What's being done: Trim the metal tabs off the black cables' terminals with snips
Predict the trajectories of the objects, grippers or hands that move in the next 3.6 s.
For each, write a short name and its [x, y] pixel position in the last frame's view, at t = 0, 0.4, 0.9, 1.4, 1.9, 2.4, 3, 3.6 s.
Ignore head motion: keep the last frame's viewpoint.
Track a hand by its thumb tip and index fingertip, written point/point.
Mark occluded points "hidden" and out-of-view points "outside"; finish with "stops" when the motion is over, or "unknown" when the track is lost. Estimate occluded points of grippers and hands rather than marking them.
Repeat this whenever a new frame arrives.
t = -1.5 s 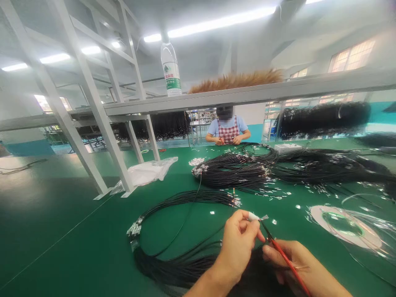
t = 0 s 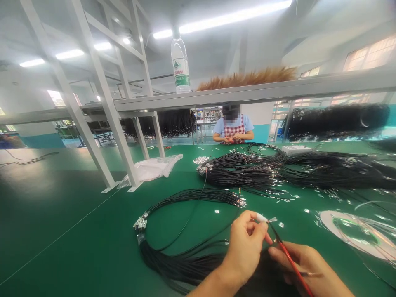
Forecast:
red-handled snips: [285, 250] [285, 250] [285, 250] [285, 250] [290, 255] [368, 238] [314, 240] [313, 235]
left hand: [266, 224]/[268, 225] [267, 224]/[268, 225] [267, 224]/[268, 225] [268, 224]/[268, 228] [277, 234]/[270, 242] [275, 230]/[274, 231] [281, 237]/[283, 240] [273, 233]/[277, 241]

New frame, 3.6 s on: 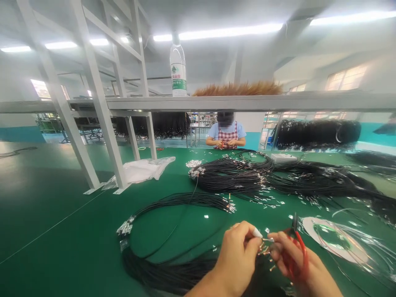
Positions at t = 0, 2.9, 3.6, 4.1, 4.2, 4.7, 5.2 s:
red-handled snips: [295, 241] hidden hidden [304, 260] [310, 245] [297, 245] [293, 249]
left hand: [259, 240]/[263, 247] [258, 247]/[257, 230] [262, 250]/[261, 239] [256, 243]/[257, 235] [246, 230]/[248, 228] [243, 255]/[248, 246] [245, 248]/[248, 246]

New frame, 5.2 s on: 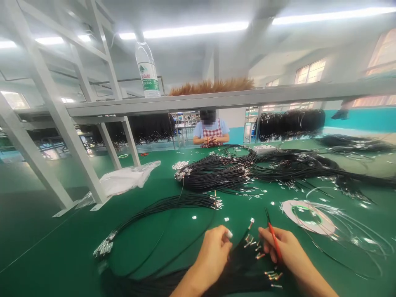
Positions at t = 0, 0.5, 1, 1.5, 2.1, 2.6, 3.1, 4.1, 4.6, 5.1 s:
red-handled snips: [273, 235] [285, 231] [274, 234] [272, 240] [268, 239] [263, 247] [260, 255] [260, 256] [259, 255] [279, 223]
single black cable: [161, 271] [163, 267] [166, 278] [163, 279] [161, 280] [155, 272] [157, 272] [154, 273] [154, 274] [152, 272]
left hand: [231, 243]/[234, 240] [221, 236]/[227, 230] [244, 236]/[249, 252] [243, 241]/[248, 258] [243, 239]/[246, 250] [232, 225]/[235, 231] [237, 230]/[239, 230] [238, 232]/[236, 237] [240, 232]/[239, 236] [237, 233]/[233, 231]
right hand: [256, 226]/[262, 241] [266, 219]/[267, 229] [253, 235]/[251, 233] [251, 238]/[252, 237] [251, 238]/[255, 241] [249, 241]/[257, 258] [246, 252]/[264, 268] [246, 252]/[261, 267] [245, 252]/[261, 265] [258, 222]/[258, 223]

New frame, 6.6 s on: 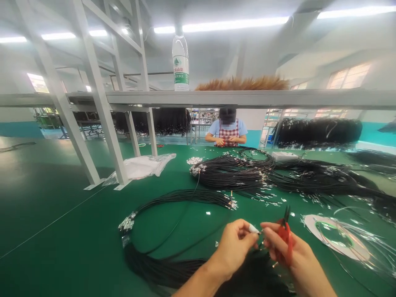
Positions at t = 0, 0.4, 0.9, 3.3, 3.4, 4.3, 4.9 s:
red-handled snips: [285, 233] [288, 236] [283, 237] hidden [283, 254] [299, 228] [303, 241]
left hand: [262, 235]/[258, 235] [263, 232]/[257, 244] [258, 231]/[250, 229] [255, 241]/[253, 228] [255, 241]/[253, 229] [233, 216]/[235, 216] [221, 218]/[223, 215]
right hand: [266, 227]/[262, 228] [267, 232]/[267, 236] [267, 231]/[267, 233] unknown

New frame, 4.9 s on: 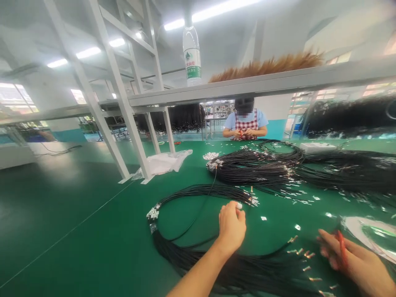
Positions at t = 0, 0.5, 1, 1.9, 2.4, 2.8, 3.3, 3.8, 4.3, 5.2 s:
red-handled snips: [340, 243] [336, 242] [336, 242] [338, 242] [338, 244] [336, 243] [336, 242] [279, 230] [281, 236] [275, 248]
bundle of black cables: [162, 246] [162, 246] [159, 249] [159, 248] [140, 258] [136, 260] stops
single black cable: hidden hidden hidden hidden hidden hidden hidden [171, 282] [168, 285] [162, 290]
left hand: [240, 212]/[242, 210] [180, 198]/[181, 193] [166, 199]/[162, 201] [153, 255]/[169, 243] [131, 241]/[155, 227] [192, 278]/[201, 263] [251, 248]/[254, 248] [255, 237]/[258, 245] [260, 242]/[260, 256] [262, 252]/[257, 261]
right hand: [318, 228]/[323, 244] [318, 230]/[325, 254] [318, 229]/[325, 250] [320, 229]/[320, 244] [317, 230]/[319, 242] [318, 230]/[320, 245] [313, 229]/[319, 243] [260, 227]/[260, 232] [261, 231]/[258, 235] [256, 249]/[265, 259]

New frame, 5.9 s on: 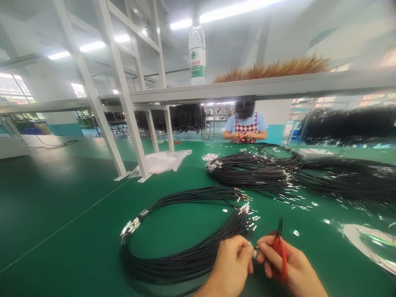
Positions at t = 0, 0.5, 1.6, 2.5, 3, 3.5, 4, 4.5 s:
red-handled snips: [280, 246] [279, 249] [285, 247] [284, 249] [284, 248] [264, 258] [261, 261] [264, 262]
single black cable: [155, 292] [153, 292] [150, 295] outside [149, 296] outside stops
left hand: [253, 246]/[256, 262] [260, 249]/[254, 262] [255, 252]/[252, 263] [252, 247]/[255, 257] [256, 247]/[255, 256] [241, 231]/[242, 234] [243, 235]/[247, 237] [246, 235]/[247, 241]
right hand: [260, 241]/[259, 250] [259, 246]/[260, 255] [265, 244]/[265, 252] [263, 243]/[264, 253] [264, 242]/[264, 255] [250, 253]/[256, 279] [247, 257]/[255, 284] [246, 258]/[257, 281]

